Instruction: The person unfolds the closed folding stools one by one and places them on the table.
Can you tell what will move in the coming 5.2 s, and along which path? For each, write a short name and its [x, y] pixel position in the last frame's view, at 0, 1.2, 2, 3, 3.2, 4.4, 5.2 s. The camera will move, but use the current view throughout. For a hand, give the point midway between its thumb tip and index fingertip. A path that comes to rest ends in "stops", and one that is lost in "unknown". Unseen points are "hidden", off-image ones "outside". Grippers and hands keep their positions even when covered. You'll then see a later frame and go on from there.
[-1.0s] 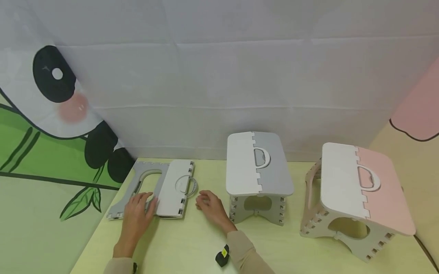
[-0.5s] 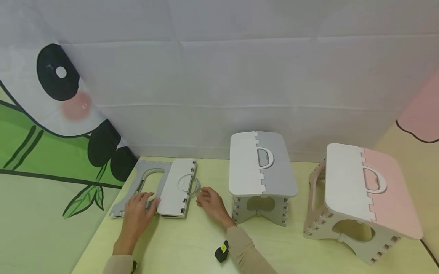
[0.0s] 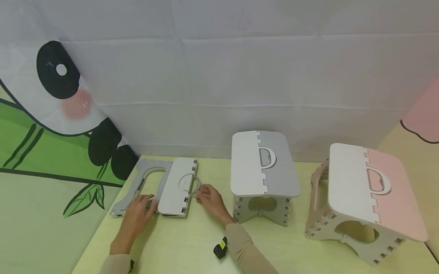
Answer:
grey and white folding stool: [163, 187] [163, 187] [163, 187] [164, 190] [164, 190] [166, 194] [166, 196]
left hand: [151, 199] [151, 203] [150, 205] [151, 209] [152, 211] [154, 217] [155, 219]

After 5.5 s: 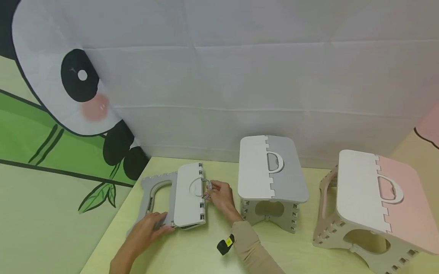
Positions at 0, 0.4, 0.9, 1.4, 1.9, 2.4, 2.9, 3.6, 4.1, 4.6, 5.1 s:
left hand: [164, 220] [165, 220] [166, 222] [165, 224] [165, 226] [166, 227] [167, 228] [169, 229] [172, 230] [173, 230] [175, 228]
right hand: [204, 184] [204, 183] [203, 181] [201, 179] [199, 177] [197, 175] [194, 172] [190, 170] [186, 168] [181, 168] [177, 166]

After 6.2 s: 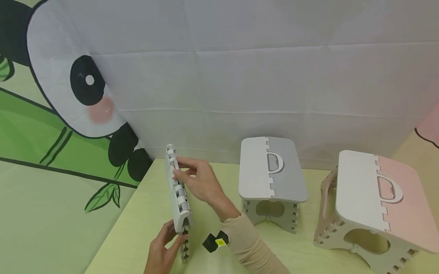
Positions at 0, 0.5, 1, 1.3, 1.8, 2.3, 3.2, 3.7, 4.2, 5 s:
right hand: [169, 165] [164, 167] [161, 168] [158, 169] [160, 171] [173, 175] [185, 196] [187, 203] [187, 209] [187, 222]

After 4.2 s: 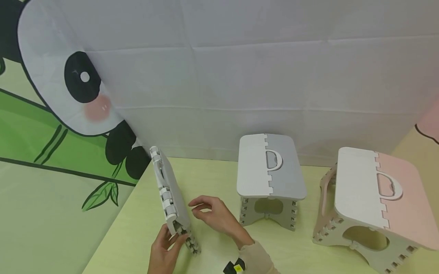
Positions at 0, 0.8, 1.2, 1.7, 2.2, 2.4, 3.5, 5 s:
left hand: [178, 225] [178, 224] [178, 224] [177, 224] [178, 226] [179, 226] [177, 227] [171, 231]
right hand: [185, 208] [185, 220] [183, 226] [182, 228] stops

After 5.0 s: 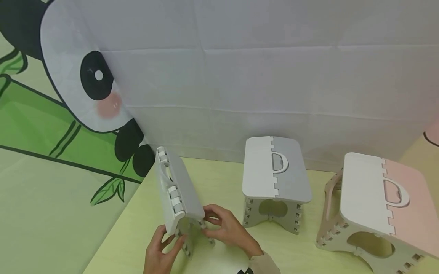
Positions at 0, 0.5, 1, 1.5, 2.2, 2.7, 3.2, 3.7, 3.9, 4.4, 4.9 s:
left hand: [175, 228] [173, 230] [170, 231] [168, 231] [165, 232] [164, 232] [162, 233] [160, 234] [160, 234] [160, 234] [157, 232]
right hand: [194, 220] [195, 220] [197, 219] [197, 218] [198, 217] [199, 217] [200, 216] [201, 216] [201, 216] [201, 215] [201, 212]

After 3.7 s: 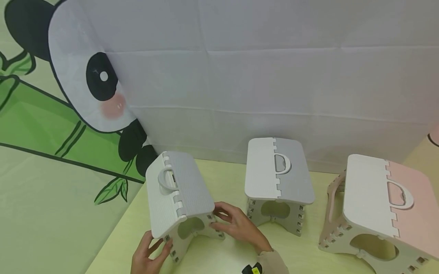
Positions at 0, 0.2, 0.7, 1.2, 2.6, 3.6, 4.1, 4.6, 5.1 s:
left hand: [163, 234] [163, 234] [163, 234] [159, 231] [152, 226] [162, 224] stops
right hand: [203, 216] [204, 216] [204, 215] [203, 212] [205, 200] [196, 205] [193, 210] stops

